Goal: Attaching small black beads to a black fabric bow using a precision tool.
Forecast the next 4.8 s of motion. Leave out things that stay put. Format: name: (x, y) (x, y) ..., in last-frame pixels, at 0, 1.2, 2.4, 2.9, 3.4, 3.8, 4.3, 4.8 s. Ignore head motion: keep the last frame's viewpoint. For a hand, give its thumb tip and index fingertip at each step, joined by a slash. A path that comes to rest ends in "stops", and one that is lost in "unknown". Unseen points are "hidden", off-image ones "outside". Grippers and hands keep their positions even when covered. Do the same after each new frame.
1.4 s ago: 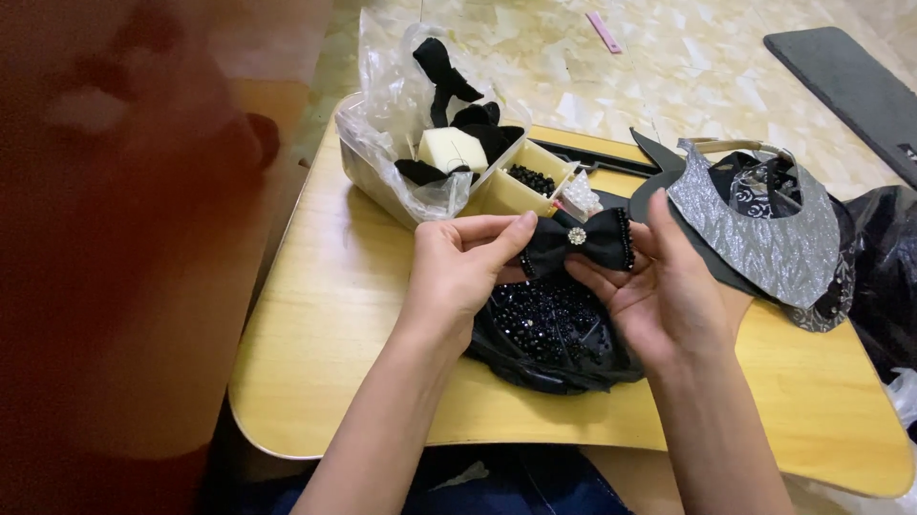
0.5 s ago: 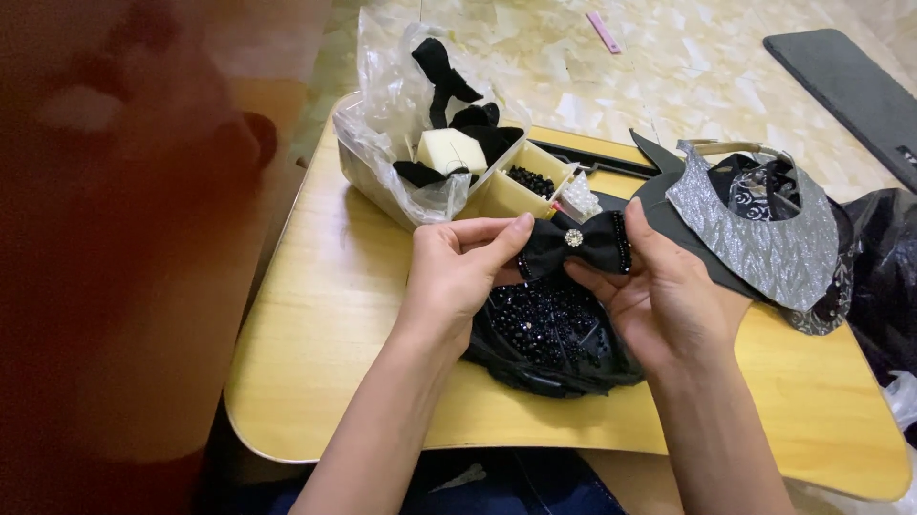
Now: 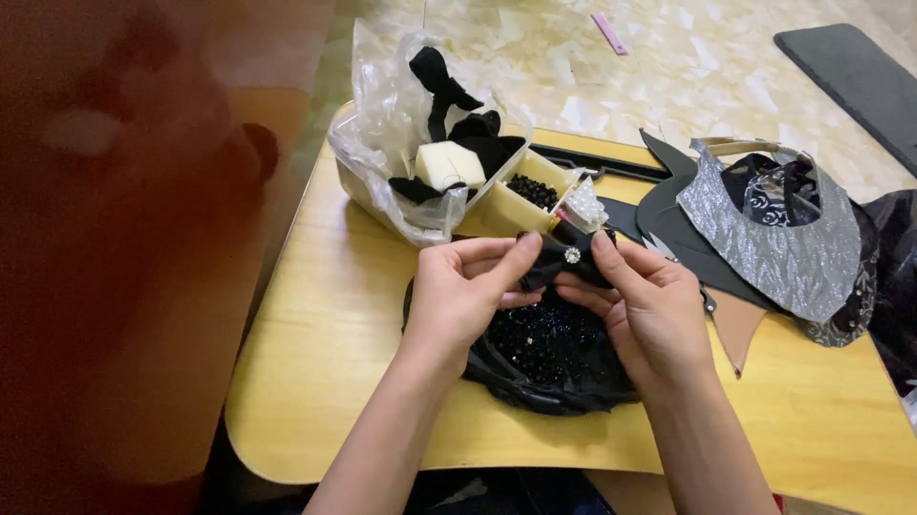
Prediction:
black beaded fabric bow with rhinestone: (572, 259) (586, 259) (590, 262) (592, 262) (592, 261) (592, 260) (585, 266) (582, 268)
left hand: (532, 246)/(531, 254) (542, 298)/(531, 270) (545, 291)/(545, 277) (541, 289)/(545, 279) (540, 284)/(544, 289) (538, 269)/(543, 290) (543, 264)/(546, 269) (537, 267)/(540, 267)
right hand: (605, 246)/(584, 247) (619, 246)/(603, 258) (627, 246)/(607, 259) (629, 247)/(608, 260) (630, 247)/(608, 257) (628, 251)/(606, 258) (621, 253)/(602, 258) (621, 254)/(600, 266)

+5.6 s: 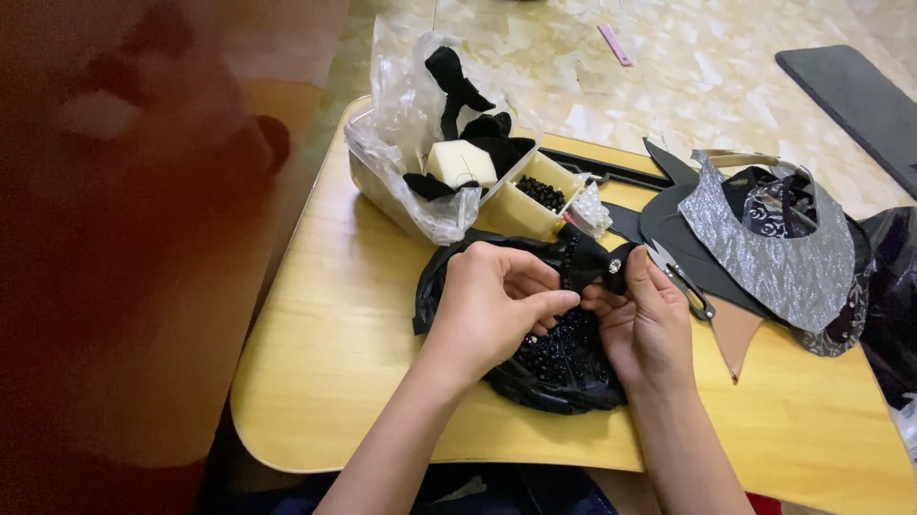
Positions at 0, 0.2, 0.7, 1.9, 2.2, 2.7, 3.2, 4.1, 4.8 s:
left hand: (561, 302)/(558, 290) (560, 302)/(558, 291) (548, 270)/(547, 276) (554, 272)/(554, 269) (553, 269)/(553, 267) (549, 259)/(551, 258) (552, 262)/(554, 261) (553, 262)/(554, 259) (552, 256)/(547, 256)
right hand: (645, 252)/(621, 262) (645, 251)/(622, 261) (649, 252)/(622, 262) (642, 253)/(616, 265) (642, 250)/(614, 261) (636, 252)/(616, 260) (648, 253)/(623, 258) (618, 275)/(618, 259) (566, 308)/(599, 209)

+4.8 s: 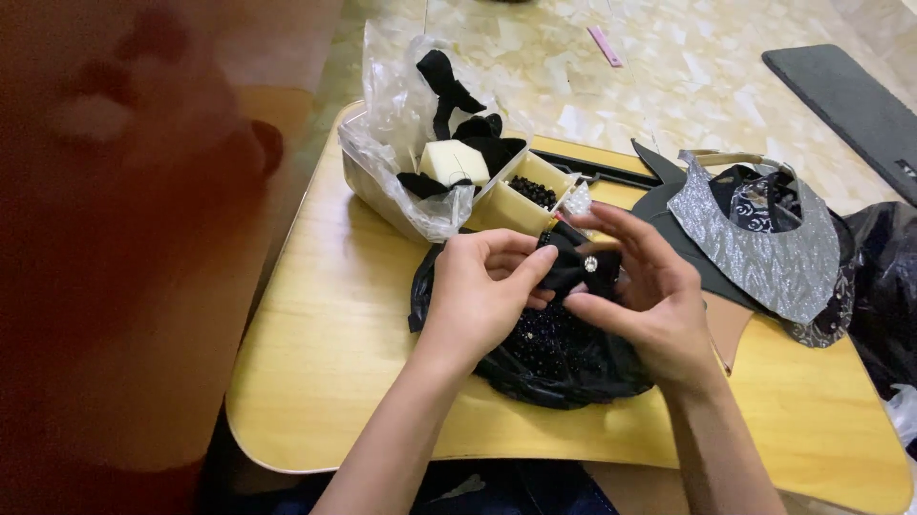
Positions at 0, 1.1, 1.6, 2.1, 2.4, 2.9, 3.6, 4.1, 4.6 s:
black beaded fabric bow with rhinestone: (586, 265) (597, 263) (613, 260) (597, 254) (575, 250) (557, 247) stops
left hand: (549, 253)/(543, 253) (551, 293)/(551, 290) (553, 283)/(552, 279) (574, 275)/(568, 269) (564, 264)/(563, 254) (546, 252)/(544, 259) (546, 245)/(536, 267) (548, 238)/(541, 249) (567, 257)/(548, 252)
right hand: (562, 305)/(595, 205) (592, 286)/(601, 255) (606, 282)/(618, 250) (592, 273)/(604, 252) (573, 269)/(590, 245) (564, 272)/(574, 239) (567, 266)/(576, 245) (569, 267)/(578, 246) (577, 267)/(589, 241)

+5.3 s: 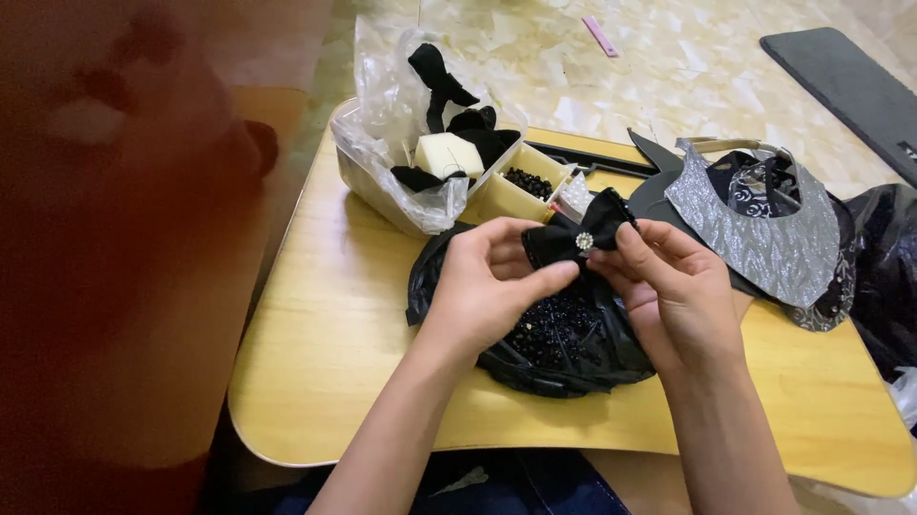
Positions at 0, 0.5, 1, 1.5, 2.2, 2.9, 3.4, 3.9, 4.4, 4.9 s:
black beaded fabric bow with rhinestone: (582, 239) (584, 249) (624, 233) (626, 233) (636, 229) (620, 230) (626, 227) (626, 228) (627, 230) (633, 231)
left hand: (572, 271)/(550, 233) (556, 257)/(549, 242) (537, 223)/(544, 229) (559, 231)/(564, 241) (551, 227)/(557, 236) (556, 236)/(561, 243) (553, 224)/(561, 229) (547, 228)/(556, 240) (564, 240)/(565, 239) (557, 231)/(562, 233)
right hand: (626, 230)/(624, 230) (607, 237)/(598, 243) (646, 215)/(637, 236) (647, 215)/(638, 233) (657, 212)/(646, 235) (640, 213)/(626, 238) (647, 210)/(628, 235) (646, 210)/(629, 235) (650, 210)/(631, 237) (656, 211)/(639, 236)

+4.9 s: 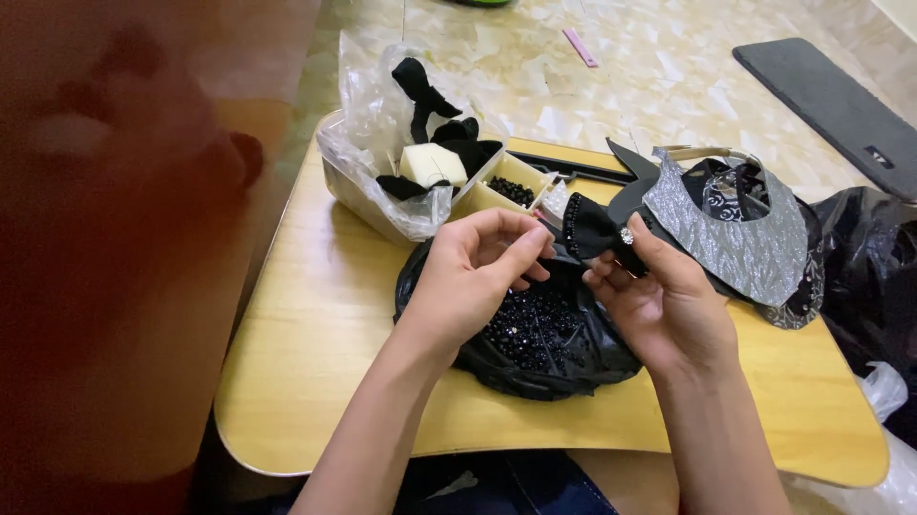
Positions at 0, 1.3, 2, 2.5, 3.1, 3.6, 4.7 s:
black beaded fabric bow with rhinestone: (615, 235) (609, 238) (547, 240) (553, 250) (553, 267) (538, 245) (526, 236)
left hand: (542, 236)/(547, 237) (527, 226)/(542, 235) (531, 231)/(523, 232) (539, 238)/(533, 240) (543, 256)/(536, 247) (546, 236)/(533, 245) (530, 221)/(526, 231)
right hand: (636, 215)/(620, 239) (628, 221)/(618, 246) (643, 212)/(583, 228) (634, 224)/(597, 229) (605, 235)/(573, 248) (619, 232)/(611, 250) (618, 226)/(599, 247)

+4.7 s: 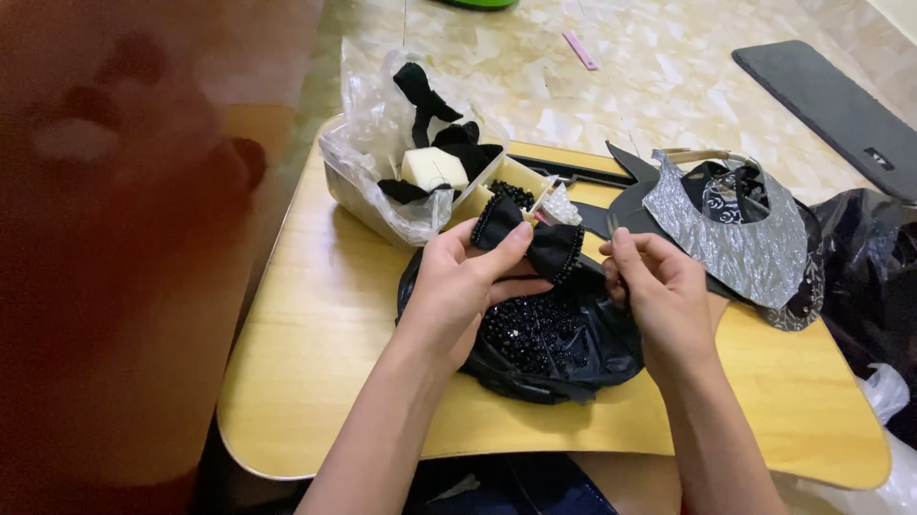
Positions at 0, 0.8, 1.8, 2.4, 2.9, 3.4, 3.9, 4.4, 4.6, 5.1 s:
black beaded fabric bow with rhinestone: (529, 239) (528, 247) (532, 252) (533, 250) (550, 234) (521, 234) (529, 256) (544, 260) stops
small black-handled thread snips: (620, 257) (601, 272) (606, 275) (616, 264) (626, 261) (574, 280) (584, 249) (579, 244) (575, 244) (585, 259)
left hand: (532, 224)/(529, 234) (529, 224)/(523, 235) (537, 229)/(529, 238) (537, 231)/(528, 236) (514, 224)/(529, 220) (516, 215)/(521, 208) (547, 246)/(534, 248) (548, 261)/(542, 260) stops
right hand: (619, 228)/(601, 250) (611, 236)/(571, 274) (625, 234)/(577, 278) (638, 220)/(588, 261) (598, 245)/(592, 265) (566, 244)/(529, 263) (582, 247)/(571, 257) (577, 249)/(573, 260) (579, 247)/(574, 268) (598, 234)/(584, 258)

